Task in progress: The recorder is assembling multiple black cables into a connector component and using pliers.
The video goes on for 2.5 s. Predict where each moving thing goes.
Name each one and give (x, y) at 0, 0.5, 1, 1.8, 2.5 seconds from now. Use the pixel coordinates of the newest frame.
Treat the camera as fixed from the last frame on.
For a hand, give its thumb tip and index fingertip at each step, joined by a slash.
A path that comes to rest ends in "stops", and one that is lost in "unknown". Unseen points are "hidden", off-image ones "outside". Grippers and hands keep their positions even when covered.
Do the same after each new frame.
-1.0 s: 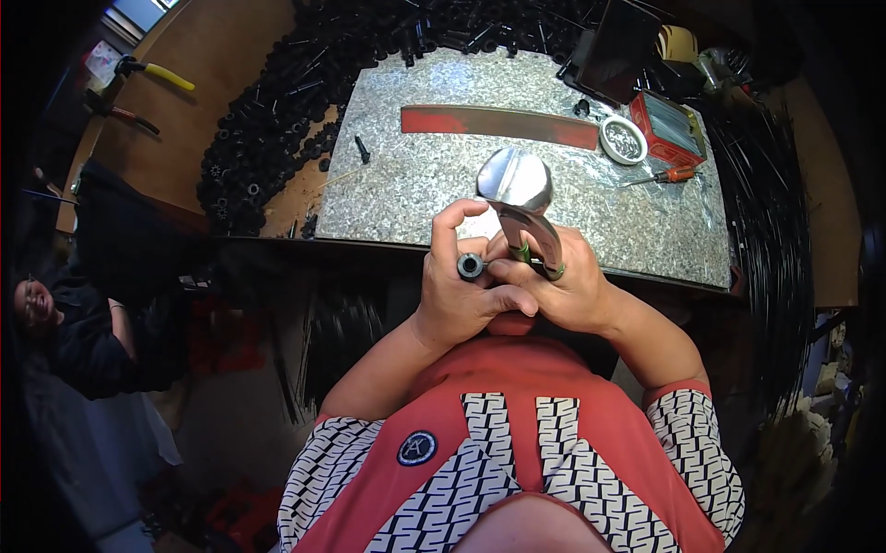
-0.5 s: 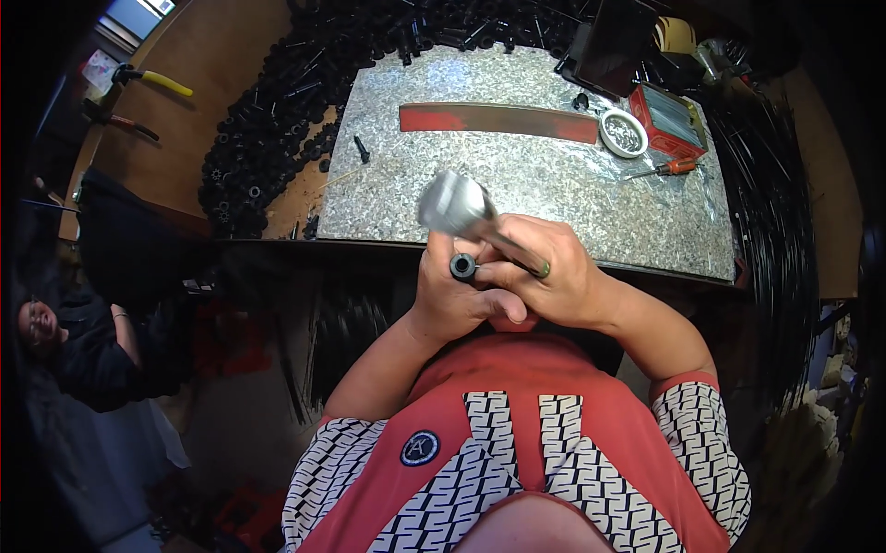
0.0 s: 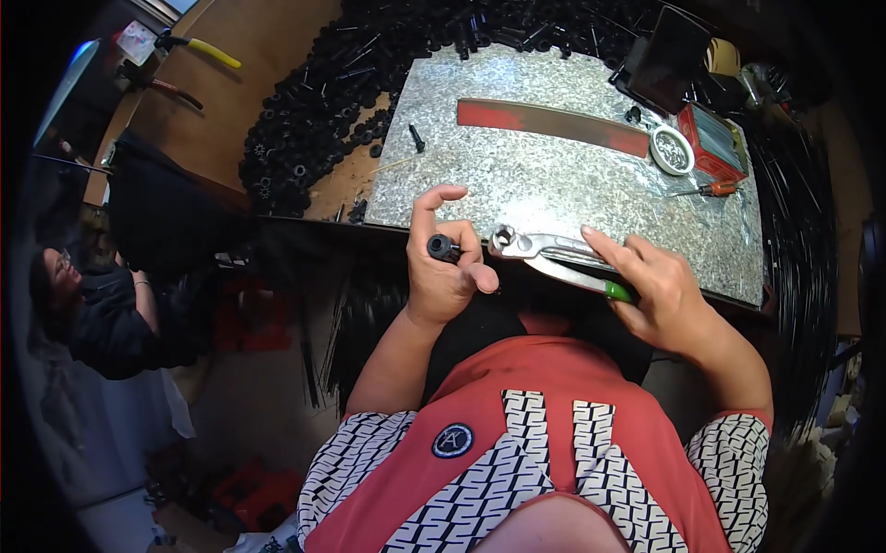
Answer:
steel pliers with green grips: (556, 259) (565, 263) (568, 263) (568, 282) (612, 182)
bundle of black cables with connector: (443, 249) (477, 250) (486, 250) (484, 262) (217, 341)
left hand: (498, 286)/(462, 194) (544, 291)/(502, 203) (555, 293)/(511, 202) (544, 283)/(513, 222) (60, 437)/(51, 414)
right hand: (615, 290)/(592, 232) (632, 273)/(600, 232) (637, 279)/(603, 233) (637, 304)/(599, 264) (640, 218)/(642, 172)

